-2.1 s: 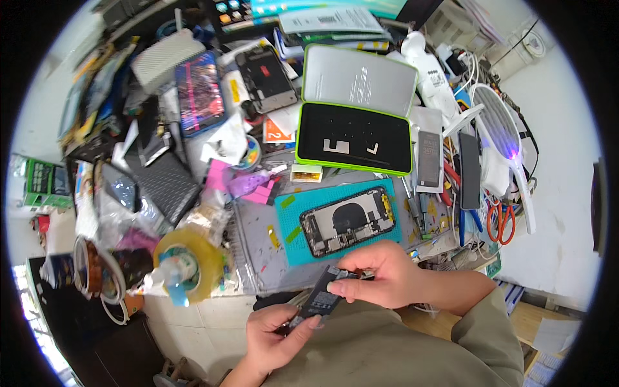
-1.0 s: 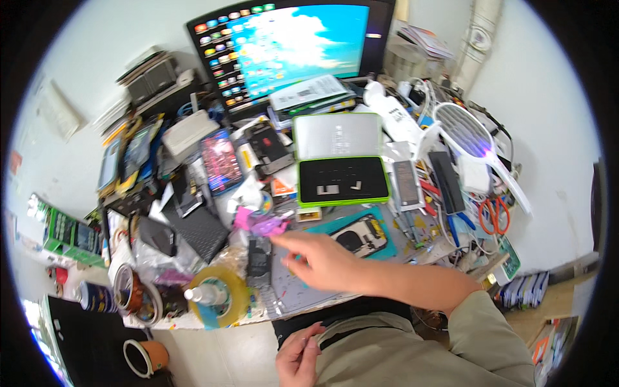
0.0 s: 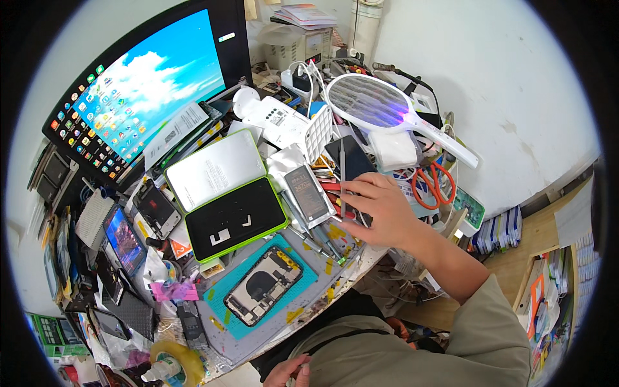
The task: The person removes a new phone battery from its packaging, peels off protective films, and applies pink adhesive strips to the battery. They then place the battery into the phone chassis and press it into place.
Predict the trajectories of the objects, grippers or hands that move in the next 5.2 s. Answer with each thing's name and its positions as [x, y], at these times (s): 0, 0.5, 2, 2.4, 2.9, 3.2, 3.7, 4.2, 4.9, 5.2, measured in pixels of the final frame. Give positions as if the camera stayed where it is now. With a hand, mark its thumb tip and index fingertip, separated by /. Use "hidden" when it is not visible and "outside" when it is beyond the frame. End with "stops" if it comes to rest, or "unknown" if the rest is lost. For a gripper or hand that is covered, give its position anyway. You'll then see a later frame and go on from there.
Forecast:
slim metal tweezers: [342, 179] hidden [328, 197] stops
silver foil battery pouch: [301, 187] [301, 186] [287, 331] [299, 335] [307, 358] [311, 358] [318, 354] [336, 361] [322, 363] [320, 370]
new black phone battery with gold print: [307, 193] [306, 193] [302, 341] [311, 348] [314, 372] [316, 374] [323, 366] [340, 367] [325, 369] [316, 378]
orange-handled scissors: [431, 182] [431, 182] [453, 193] [470, 268] [398, 326] [390, 329] [399, 321] [399, 324] [444, 194] [426, 182]
left hand: [305, 367]/[304, 356] [313, 367]/[309, 356] [285, 336]/[290, 328] [305, 344]/[304, 332] [311, 366]/[311, 362] [314, 368]/[314, 364] [321, 361]/[320, 354] [339, 368]/[338, 358] [324, 356]/[324, 352] [312, 365]/[315, 360]
right hand: [348, 216]/[347, 198] [303, 185]/[320, 179] [457, 196]/[466, 187] [468, 278]/[457, 259] [414, 356]/[382, 320] [406, 358]/[381, 324] [406, 348]/[398, 321] [398, 348]/[404, 321] [440, 190]/[454, 194] [425, 174]/[436, 170]

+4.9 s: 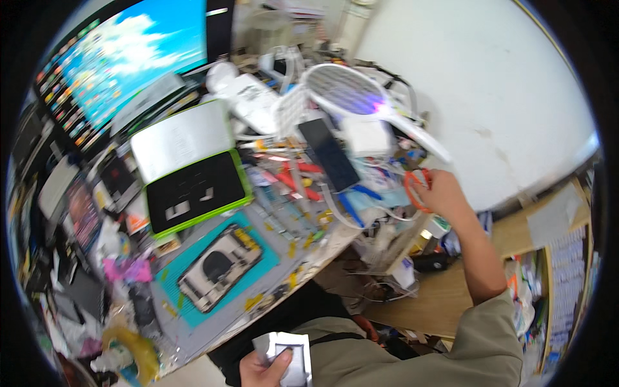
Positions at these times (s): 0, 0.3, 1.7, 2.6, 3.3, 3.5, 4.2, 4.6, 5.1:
silver foil battery pouch: [286, 360] [291, 364] [286, 375] hidden [98, 326] stops
new black phone battery with gold print: [290, 366] [283, 375] hidden [258, 300] [238, 332] [229, 340] [240, 357] [242, 360] [251, 357]
orange-handled scissors: [418, 186] [399, 173] stops
left hand: [288, 352]/[288, 347] [275, 362]/[278, 356] [290, 386]/[268, 356] unknown
right hand: [413, 183]/[427, 189] [397, 167]/[409, 164] [283, 364]/[280, 367] [292, 286]/[278, 287] [279, 336]/[265, 329] [275, 350]/[262, 348] [231, 346]/[211, 337] [231, 344]/[223, 339] [243, 345]/[236, 340]

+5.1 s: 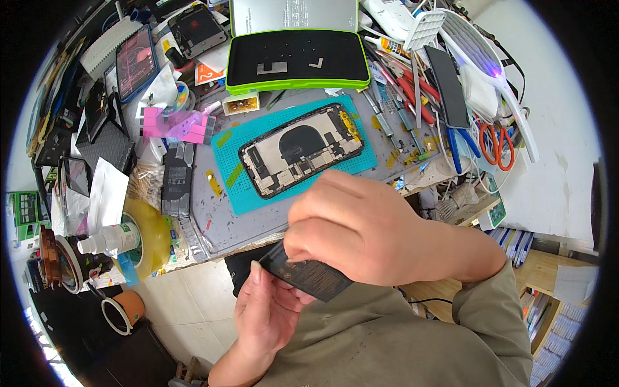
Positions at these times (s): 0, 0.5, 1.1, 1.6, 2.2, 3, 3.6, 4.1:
new black phone battery with gold print: [305, 272] [307, 286] [299, 294] [297, 291] [286, 258] [292, 296] [272, 304] [262, 300]
clear protective film: hidden hidden [299, 282] [301, 297] [306, 252] [312, 271] [291, 281] [301, 292]
left hand: [245, 266]/[286, 245] [271, 257]/[311, 245] [277, 262]/[307, 256] [272, 262]/[302, 252] [289, 272]/[278, 236] [272, 297]/[295, 243] [199, 277]/[301, 233] [235, 290]/[289, 233]
right hand: [306, 253]/[305, 243] [328, 286]/[324, 277] [310, 275]/[310, 265] [317, 278]/[318, 266] [302, 281]/[309, 267] [336, 268]/[344, 270] [316, 284]/[325, 282] [326, 326]/[334, 320]

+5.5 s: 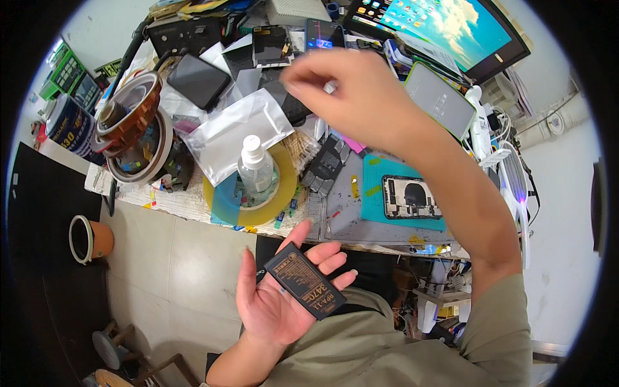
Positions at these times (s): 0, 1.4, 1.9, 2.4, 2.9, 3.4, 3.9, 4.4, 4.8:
new black phone battery with gold print: [305, 282] [368, 255] [381, 259] [383, 256] [385, 252] [383, 258] [391, 265] [388, 266] [381, 261]
pink and blue adhesive strip sheet: [352, 143] [426, 219] [420, 252] [415, 240] [382, 260] [377, 263] [379, 273] [381, 274] [374, 266]
left hand: [242, 250]/[306, 220] [333, 243]/[359, 228] [367, 258]/[372, 231] [337, 236]/[375, 230] [380, 255]/[380, 232] [373, 258]/[378, 236] [387, 276]/[390, 250] [386, 273]/[387, 255] [373, 263]/[372, 243]
right hand: [295, 97]/[297, 86] [445, 247]/[442, 239] [447, 273]/[439, 265] [443, 266]/[432, 255] [406, 282]/[410, 264] [401, 288]/[408, 260] [403, 288]/[400, 278] [408, 296]/[404, 283] [407, 292]/[408, 270]

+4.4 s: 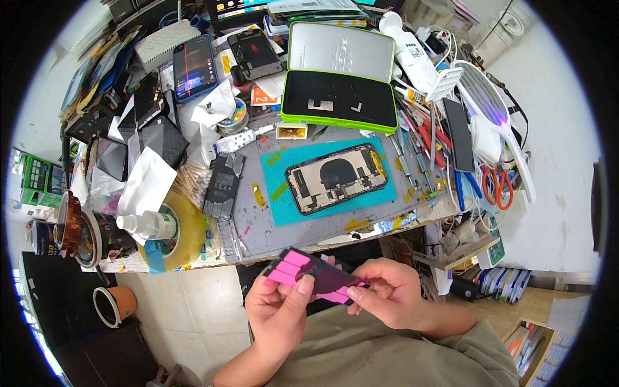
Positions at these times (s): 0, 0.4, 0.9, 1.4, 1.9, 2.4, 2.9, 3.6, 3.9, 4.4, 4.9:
new black phone battery with gold print: [309, 272] [302, 268] [267, 252] [276, 248] [280, 243] [289, 221] stops
pink and blue adhesive strip sheet: [315, 278] [306, 271] [271, 253] [281, 249] [286, 245] [307, 207] [339, 209] [318, 261] [318, 281] [312, 287] [324, 290]
open phone chassis: [337, 179] [337, 179] [337, 179] [334, 180] [342, 163] stops
left hand: [303, 283]/[302, 261] [287, 274]/[284, 252] [245, 255]/[245, 233] [258, 250]/[256, 228] [264, 246]/[264, 226] [270, 233]/[268, 212] [272, 248]/[243, 218] [295, 282]/[283, 261] [307, 299]/[291, 284] [292, 294]/[272, 266] [304, 298]/[275, 252]
right hand: [353, 295]/[346, 282] [351, 292]/[346, 266] [352, 209]/[344, 157] [351, 200]/[340, 142] [355, 183]/[356, 131] [344, 218]/[347, 206] [373, 230]/[376, 219] [363, 276]/[357, 253] [340, 298]/[342, 267] [394, 259]/[391, 245] [356, 285]/[337, 262]

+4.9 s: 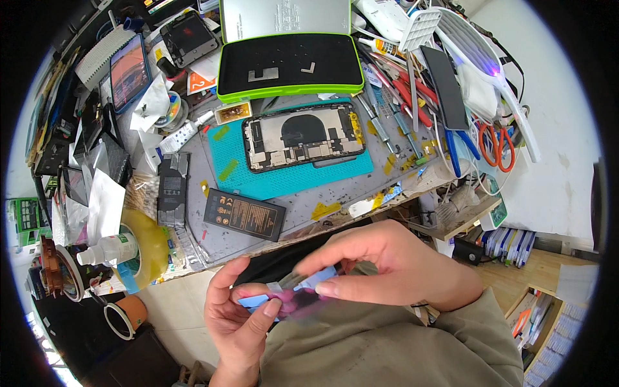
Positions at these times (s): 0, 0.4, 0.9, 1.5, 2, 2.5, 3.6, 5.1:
pink and blue adhesive strip sheet: [292, 296] [291, 305] [288, 295] [295, 291] [281, 288] [288, 300] [264, 292] [257, 297]
left hand: [274, 305]/[235, 256] [280, 308]/[233, 249] [282, 302]/[240, 247] [262, 290]/[267, 252] [270, 297]/[277, 278] [295, 309]/[296, 299] [246, 298]/[268, 290] [247, 315]/[254, 286]
right hand: [325, 291]/[303, 263] [312, 296]/[307, 294] [306, 288]/[304, 287] [307, 281]/[311, 281] [313, 295]/[314, 285] [293, 297]/[297, 291] [296, 310]/[298, 281] [291, 313]/[276, 304]

